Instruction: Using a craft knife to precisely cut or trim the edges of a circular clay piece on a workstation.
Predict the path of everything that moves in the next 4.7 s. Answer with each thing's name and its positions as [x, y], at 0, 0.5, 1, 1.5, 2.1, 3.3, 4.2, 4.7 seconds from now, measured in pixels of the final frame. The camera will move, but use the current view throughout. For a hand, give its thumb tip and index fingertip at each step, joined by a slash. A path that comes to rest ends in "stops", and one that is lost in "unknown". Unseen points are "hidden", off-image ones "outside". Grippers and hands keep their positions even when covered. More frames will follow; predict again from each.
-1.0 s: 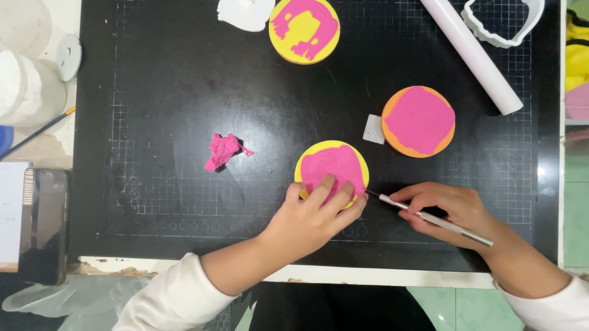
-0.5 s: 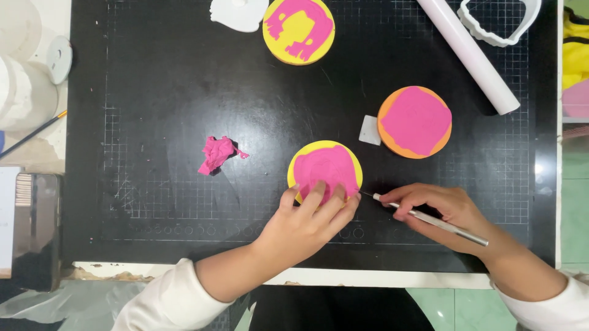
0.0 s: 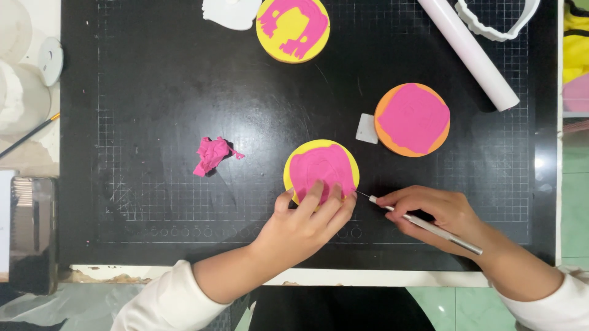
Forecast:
silver craft knife: [422, 223] [422, 225] [425, 227] [431, 226] [426, 228] [429, 194] [381, 122] [377, 125]
small pink clay scrap: hidden hidden hidden hidden [341, 217] [312, 230] stops
left hand: [326, 202]/[346, 193] [326, 202]/[345, 193] [326, 201]/[345, 193] [327, 202]/[336, 209] [338, 210]/[322, 204] [306, 193]/[306, 178] [284, 177]/[289, 161] [282, 175]/[286, 164]
right hand: [392, 221]/[390, 219] [391, 223]/[390, 220] [392, 224]/[392, 221] [398, 220]/[401, 222] [394, 225]/[395, 227] [397, 196]/[409, 191] [359, 138]/[369, 100] [352, 143]/[361, 105]

